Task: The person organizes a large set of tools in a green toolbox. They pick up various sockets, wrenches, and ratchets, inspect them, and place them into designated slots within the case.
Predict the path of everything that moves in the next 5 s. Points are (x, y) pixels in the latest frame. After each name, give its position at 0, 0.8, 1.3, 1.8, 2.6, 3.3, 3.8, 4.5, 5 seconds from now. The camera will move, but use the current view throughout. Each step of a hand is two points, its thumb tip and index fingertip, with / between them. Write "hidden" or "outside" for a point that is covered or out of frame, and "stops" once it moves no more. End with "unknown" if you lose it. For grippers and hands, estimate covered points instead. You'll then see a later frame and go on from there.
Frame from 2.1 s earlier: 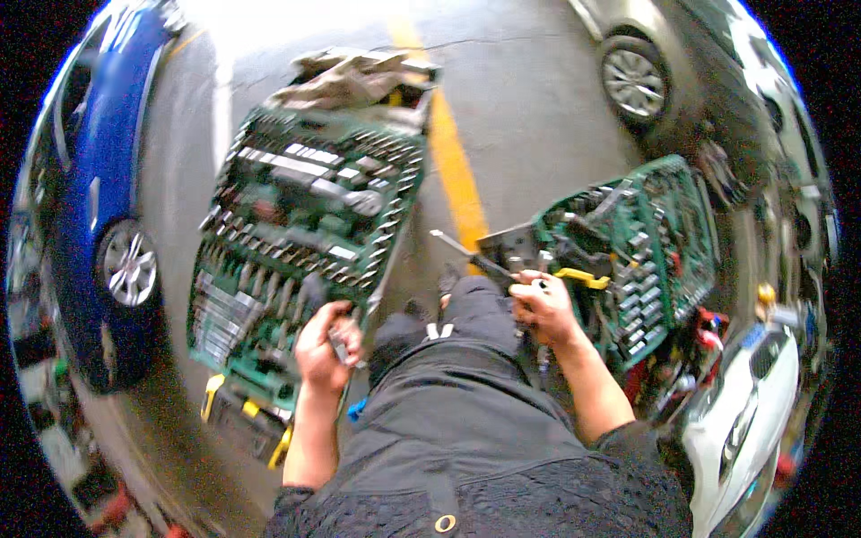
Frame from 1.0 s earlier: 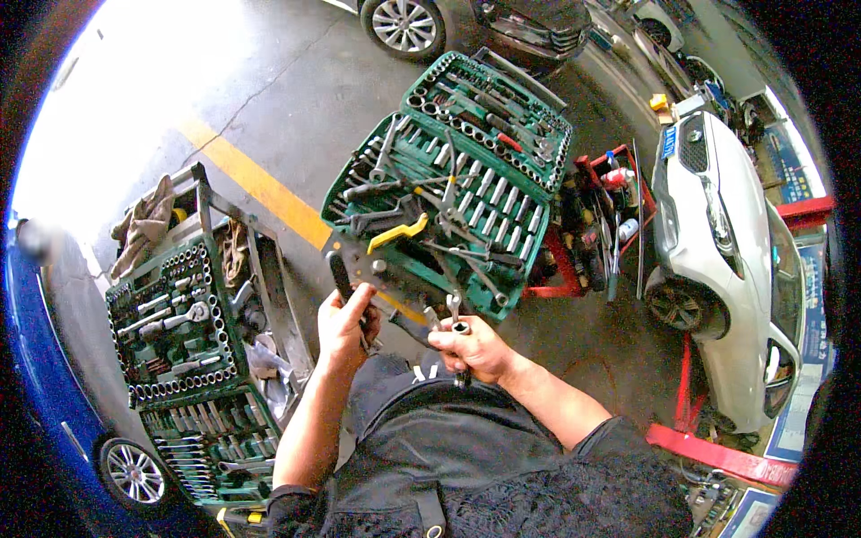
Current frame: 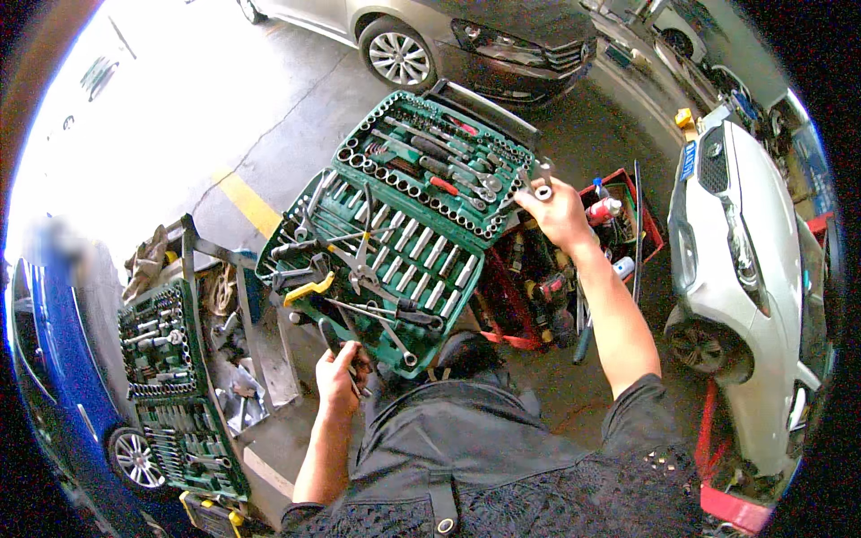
small ratchet with dark grip: (334, 344) (338, 292) (441, 188) (438, 188) (425, 190) (406, 299) (350, 323) (360, 315) (369, 297)
silver combination wrenches: (538, 186) (463, 186) (511, 211) (468, 214) (477, 207) (442, 296) (441, 281) (389, 341) (376, 337)
deep steel socket: (543, 194) (522, 205) (511, 210) (503, 210) (488, 209) (460, 296) (453, 305) (409, 305) (417, 302)
left hand: (351, 342)/(354, 346) (362, 287)/(363, 293) (444, 199)/(430, 189) (434, 203)/(426, 198) (444, 199)/(434, 208) (427, 299)/(429, 303) (363, 318)/(370, 321) (377, 313)/(380, 320) (402, 305)/(399, 305)
right hand: (520, 195)/(527, 198) (458, 193)/(466, 192) (499, 223)/(500, 225) (477, 217)/(480, 212) (474, 218)/(483, 219) (452, 317)/(453, 314) (440, 295)/(421, 285) (411, 322)/(399, 315) (420, 332)/(407, 313)

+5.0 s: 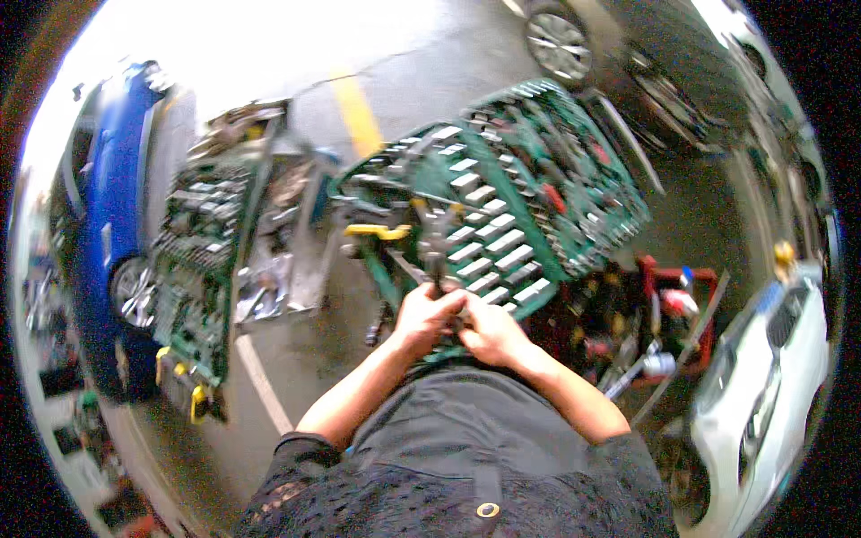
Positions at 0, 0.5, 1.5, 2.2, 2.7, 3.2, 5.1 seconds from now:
small ratchet with dark grip: (436, 269) (383, 276) (224, 347) (305, 318) (316, 329) (344, 347) (201, 344)
silver combination wrenches: (423, 310) (414, 300) (241, 374) (302, 341) (313, 353) (344, 369) (218, 339)
deep steel socket: (478, 298) (487, 300) (325, 315) (490, 370) (496, 315) (548, 348) hidden
left hand: (463, 295)/(459, 291) (401, 277)/(408, 284) (228, 345)/(236, 352) (307, 301)/(313, 312) (314, 303)/(320, 320) (341, 324)/(349, 334) (207, 338)/(210, 322)
right hand: (464, 328)/(462, 303) (472, 307)/(471, 305) (309, 310)/(316, 323) (486, 358)/(484, 359) (491, 318)/(487, 317) (545, 338)/(537, 345) (233, 336)/(235, 321)

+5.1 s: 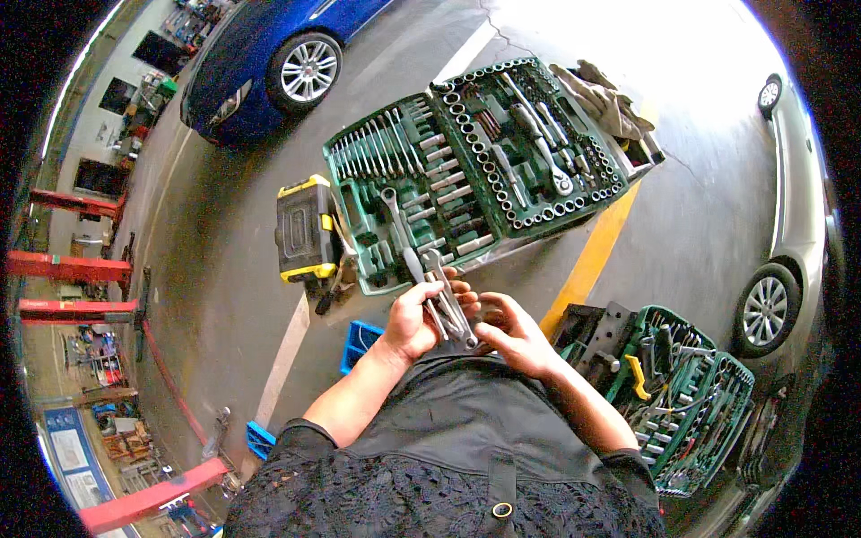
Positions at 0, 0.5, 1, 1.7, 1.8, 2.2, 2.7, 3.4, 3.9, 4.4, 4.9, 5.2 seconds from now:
small ratchet with dark grip: (420, 277) (470, 285) (461, 267) (441, 217) (441, 218) (440, 216) (449, 208) (451, 216) (476, 224) (460, 234) (360, 262) (357, 267)
silver combination wrenches: (449, 299) (497, 305) (537, 297) (492, 245) (486, 241) (477, 236) (489, 241) (498, 243) (509, 248) (496, 243) (474, 240) (468, 252)
deep steel socket: hidden hidden (479, 315) (461, 243) (458, 245) (455, 239) (467, 237) (475, 239) hidden hidden hidden hidden
large ratchet with extension bar: (339, 269) (339, 269) (339, 269) (339, 269) (339, 269) (339, 269) (339, 269) (339, 269) (339, 269) (339, 269) (343, 251) (339, 248)
left hand: (438, 284)/(455, 272) (483, 296)/(504, 283) (476, 281)/(493, 274) (454, 227)/(481, 217) (452, 229)/(481, 217) (453, 226)/(474, 214) (463, 221)/(483, 212) (459, 226)/(491, 213) (489, 238)/(505, 223) (472, 248)/(478, 244) (364, 268)/(355, 256) (354, 273)/(348, 263)
right hand: (480, 327)/(481, 300) (502, 328)/(508, 306) (533, 330)/(526, 319) (470, 263)/(476, 259) (465, 260)/(471, 262) (466, 255)/(468, 258) (481, 267)/(486, 258) (480, 270)/(486, 268) (489, 272)/(489, 267) (483, 269)/(481, 269) (458, 273)/(457, 266) (449, 278)/(461, 285)

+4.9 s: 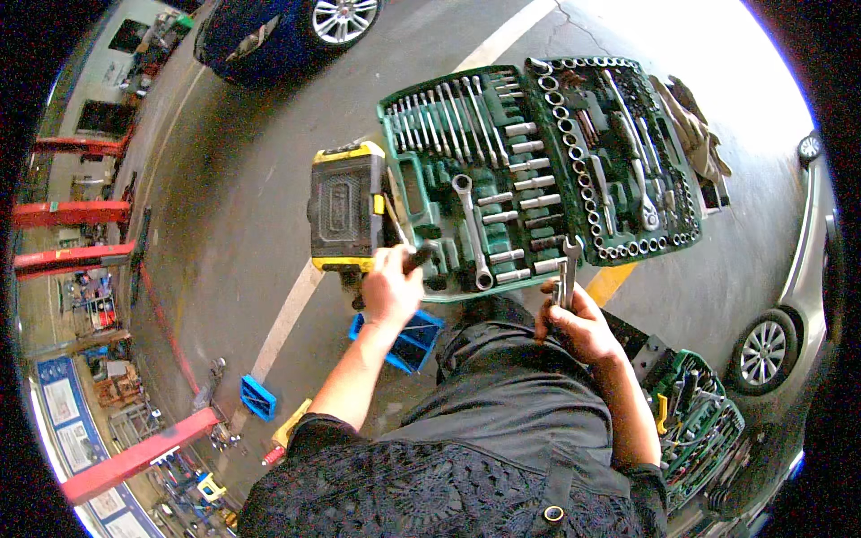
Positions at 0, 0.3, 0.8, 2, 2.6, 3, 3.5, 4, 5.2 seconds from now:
small ratchet with dark grip: (418, 258) (409, 259) (467, 269) (522, 199) (593, 160) (546, 122) (604, 191) (622, 205) (593, 175)
silver combination wrenches: (570, 272) (557, 280) (546, 282) (609, 358) (647, 253) (648, 233) (688, 278) (707, 307) (688, 280)
deep steel socket: hidden hidden hidden (545, 196) (607, 151) (561, 119) hidden hidden (571, 157)
large ratchet with extension bar: (398, 242) (390, 233) (465, 221) (546, 263) (629, 256) (629, 244) (670, 282) (692, 305) (675, 277)
left hand: (422, 266)/(414, 251) (406, 266)/(399, 253) (468, 278)/(467, 257) (543, 192)/(557, 204) (616, 167)/(622, 183) (554, 112)/(568, 127) (590, 177)/(598, 172) (608, 190)/(623, 191) (599, 160)/(587, 169)
right hand: (549, 307)/(543, 294) (533, 306)/(541, 314) (524, 299)/(515, 294) (587, 378)/(589, 354) (621, 274)/(613, 262) (631, 274)/(621, 264) (660, 303)/(658, 294) (679, 318)/(675, 311) (663, 295)/(658, 294)

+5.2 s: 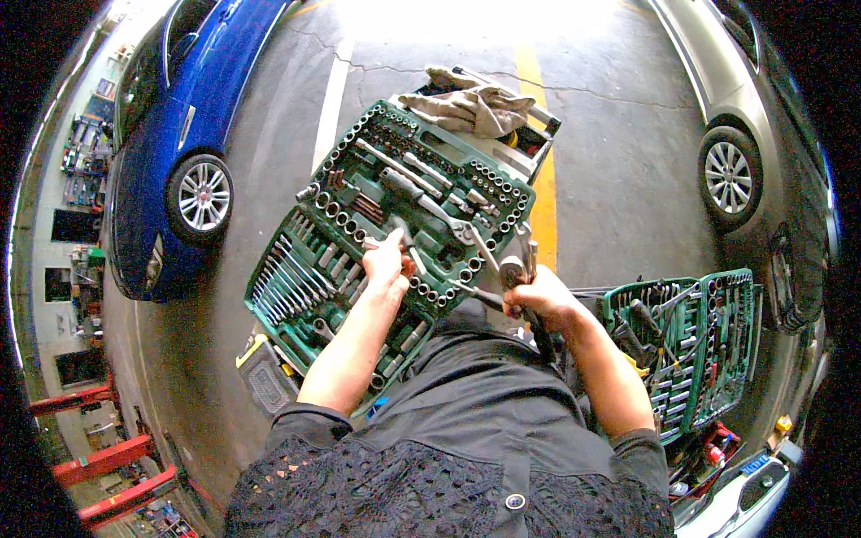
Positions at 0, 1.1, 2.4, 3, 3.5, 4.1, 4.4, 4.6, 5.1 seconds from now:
small ratchet with dark grip: (401, 239) (422, 265) (411, 255) (411, 255) (411, 255) (411, 255) (411, 255) hidden hidden
silver combination wrenches: (529, 258) (603, 297) (581, 311) (581, 299) (582, 302) (579, 307) (577, 305) (571, 302) (582, 305)
deep steel socket: (374, 243) hidden (367, 188) (371, 239) (359, 252) (368, 257) (384, 271) (390, 276) (437, 294)
large ratchet with extension bar: (509, 272) (580, 307) (552, 319) (554, 313) (556, 315) (554, 319) (551, 318) (545, 315) (558, 311)
left hand: (396, 225)/(394, 239) (395, 259)/(411, 251) (392, 190)/(377, 205) (360, 223)/(376, 226) (346, 235)/(360, 239) (377, 253)/(376, 246) (394, 270)/(398, 256) (395, 276)/(401, 260) (439, 297)/(445, 283)
right hand: (508, 296)/(508, 296) (567, 324)/(569, 317) (542, 339)/(546, 333) (544, 334)/(548, 324) (544, 336)/(547, 328) (543, 337)/(546, 329) (542, 339)/(540, 330) (537, 337)/(536, 330) (547, 335)/(549, 332)

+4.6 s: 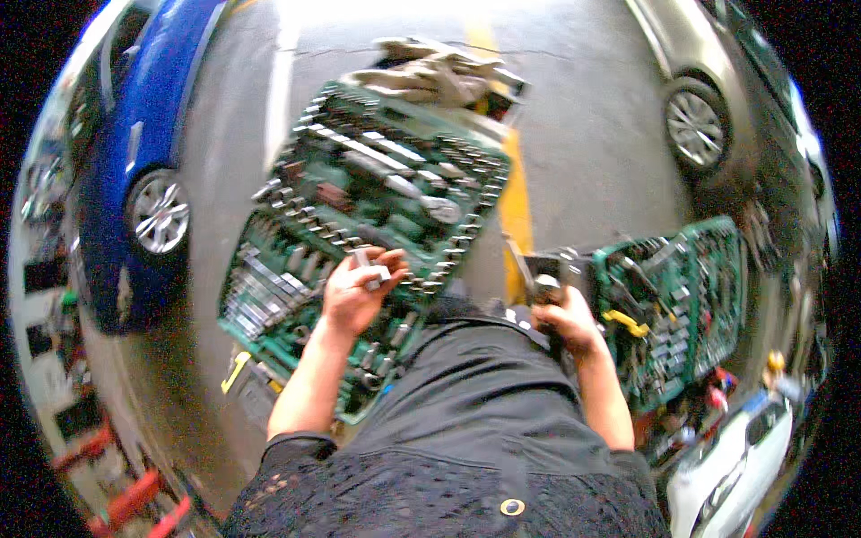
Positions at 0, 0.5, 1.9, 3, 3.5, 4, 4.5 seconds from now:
silver combination wrenches: (568, 272) (579, 273) hidden (495, 427) (474, 417) (475, 412) (475, 407)
deep steel socket: (370, 269) (426, 283) (460, 426) (493, 448) (480, 436) (475, 428) (480, 424)
large ratchet with extension bar: (542, 288) (556, 282) (590, 411) (499, 437) (478, 427) (476, 420) (480, 419)
left hand: (376, 269)/(379, 250) (429, 286)/(433, 269) (447, 411)/(469, 412) (488, 457)/(482, 442) (432, 401)/(428, 401) (425, 391)/(422, 391) (464, 433)/(460, 432)
right hand: (537, 313)/(534, 305) (548, 309)/(549, 305) (581, 430)/(581, 418) (498, 452)/(497, 444) (478, 439)/(478, 434) (475, 437)/(475, 433) (480, 429)/(481, 428)

